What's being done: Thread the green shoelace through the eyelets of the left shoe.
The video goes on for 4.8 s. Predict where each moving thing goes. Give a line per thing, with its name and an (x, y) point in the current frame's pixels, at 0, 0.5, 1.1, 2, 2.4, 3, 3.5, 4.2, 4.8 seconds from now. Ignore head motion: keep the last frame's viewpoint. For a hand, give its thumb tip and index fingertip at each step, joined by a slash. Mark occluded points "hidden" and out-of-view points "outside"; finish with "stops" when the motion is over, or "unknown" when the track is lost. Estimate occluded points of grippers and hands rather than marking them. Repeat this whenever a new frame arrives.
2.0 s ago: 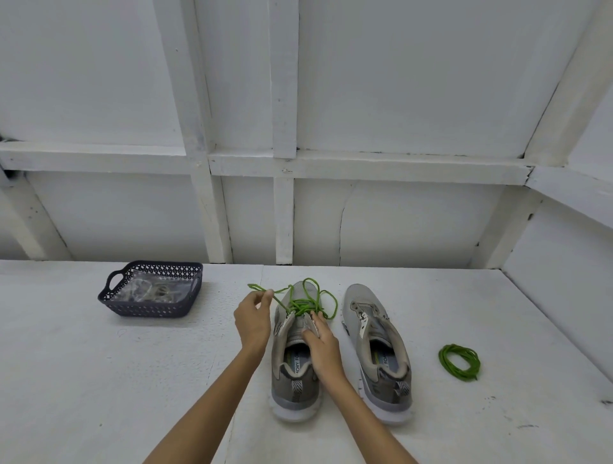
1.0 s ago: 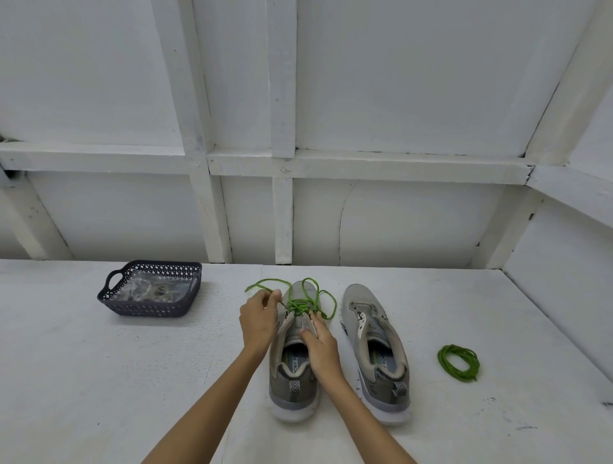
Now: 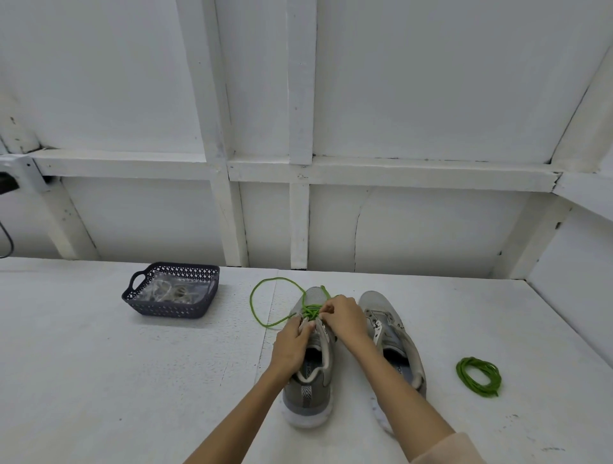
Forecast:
left hand: (312, 321)/(314, 326) (306, 325)/(302, 313) stops
right hand: (323, 313)/(319, 315) (322, 315)/(324, 317) (325, 309)/(329, 313) (321, 314)/(336, 319) (334, 296)/(338, 310) (317, 310)/(327, 320) (338, 298)/(338, 308) (334, 301)/(337, 311) (314, 306)/(327, 320)

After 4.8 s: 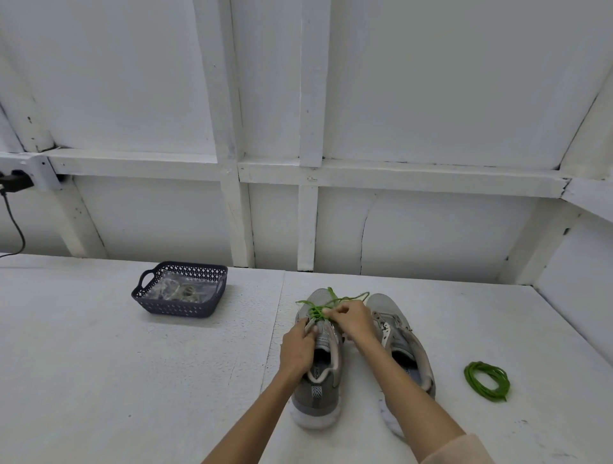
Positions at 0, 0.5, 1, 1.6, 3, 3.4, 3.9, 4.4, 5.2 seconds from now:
green shoelace: (320, 310) (323, 310) (325, 310) (328, 309) (340, 311) (341, 311) (339, 312) (336, 311) (331, 310)
left hand: (314, 324)/(313, 317) (315, 325)/(315, 321) (315, 324)/(315, 318) (315, 325)/(316, 319) (301, 307)/(304, 307) (308, 309)/(307, 311) (307, 305)/(305, 308) (307, 303)/(302, 307) (308, 306)/(305, 314)
right hand: (322, 307)/(335, 322) (336, 322)/(331, 321) (341, 298)/(342, 307) (331, 309)/(339, 320) (321, 328)/(334, 313) (327, 325)/(336, 313) (325, 327)/(326, 322) stops

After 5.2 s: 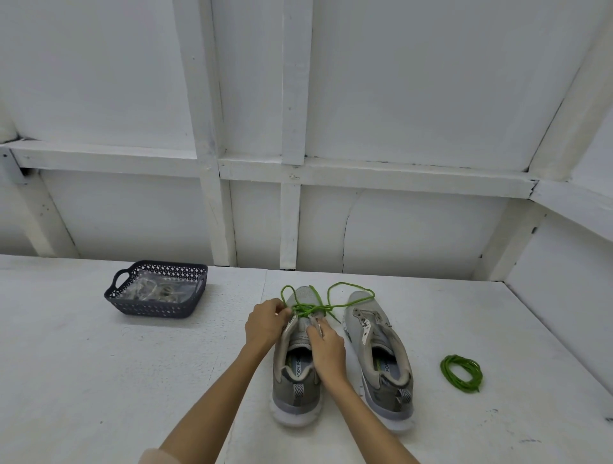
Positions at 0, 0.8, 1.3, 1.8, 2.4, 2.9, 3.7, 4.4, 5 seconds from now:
left hand: (289, 304)/(287, 312) (282, 296)/(282, 305) (294, 309)/(289, 318) (283, 298)/(284, 305) (286, 300)/(285, 311) (283, 294)/(282, 298) (290, 300)/(288, 301) (286, 298)/(287, 306) (280, 304)/(272, 318)
right hand: (310, 324)/(307, 322) (309, 325)/(311, 315) (311, 325)/(311, 317) (312, 325)/(312, 317) (310, 325)/(308, 319) (308, 325)/(306, 322) (311, 324)/(311, 319) (312, 325)/(312, 318) (313, 309)/(307, 326)

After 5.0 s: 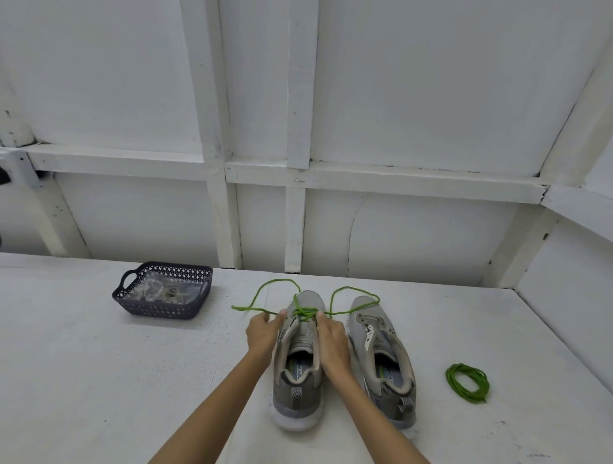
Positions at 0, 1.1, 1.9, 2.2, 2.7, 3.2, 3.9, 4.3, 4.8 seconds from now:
green shoelace: (306, 312) (306, 311) (306, 311) (306, 311) (305, 310) (308, 310) (309, 311) (313, 311) (318, 309)
left hand: (283, 308)/(275, 321) (293, 333)/(298, 333) stops
right hand: (316, 313)/(309, 331) (321, 318)/(317, 317) (316, 311)/(320, 314) (319, 308)/(324, 311) (315, 311)/(324, 314) (326, 303)/(329, 312) (317, 310)/(321, 317) (322, 307)/(321, 309) (339, 300)/(334, 297)

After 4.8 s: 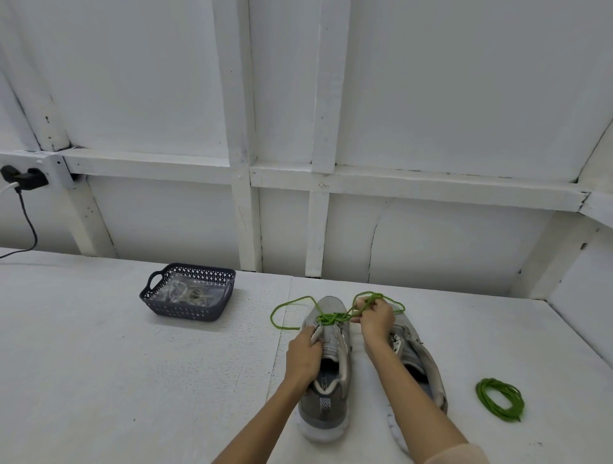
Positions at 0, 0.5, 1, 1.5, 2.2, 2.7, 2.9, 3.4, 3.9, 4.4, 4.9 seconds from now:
green shoelace: (342, 316) (345, 314) (347, 313) (349, 311) (353, 311) (356, 312) (357, 317) (357, 320) (357, 322) (356, 319) (349, 317)
left hand: (317, 340)/(324, 338) (317, 340)/(324, 339) (317, 341)/(324, 340) (316, 341)/(324, 340) (316, 338)/(325, 338) (316, 339)/(324, 338) (317, 337)/(324, 335) (317, 338)/(324, 339) (317, 338)/(325, 337) (311, 313)/(317, 337) (316, 317)/(316, 317)
right hand: (363, 307)/(358, 304) (366, 307)/(359, 303) (358, 307)/(354, 306) (351, 303)/(350, 307) (360, 302)/(358, 307) (356, 300)/(356, 310) (343, 314)/(350, 321) (354, 309)/(355, 316) (343, 317)/(345, 320) (354, 327)/(346, 322) (324, 328)/(327, 320)

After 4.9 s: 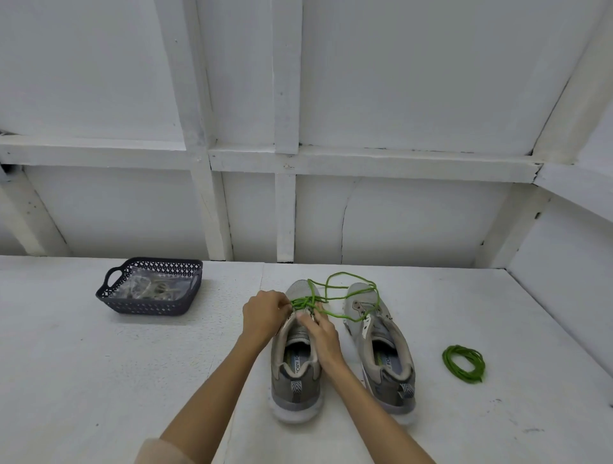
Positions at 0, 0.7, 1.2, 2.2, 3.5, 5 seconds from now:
right hand: (295, 312)/(299, 304) (301, 319)/(309, 304) stops

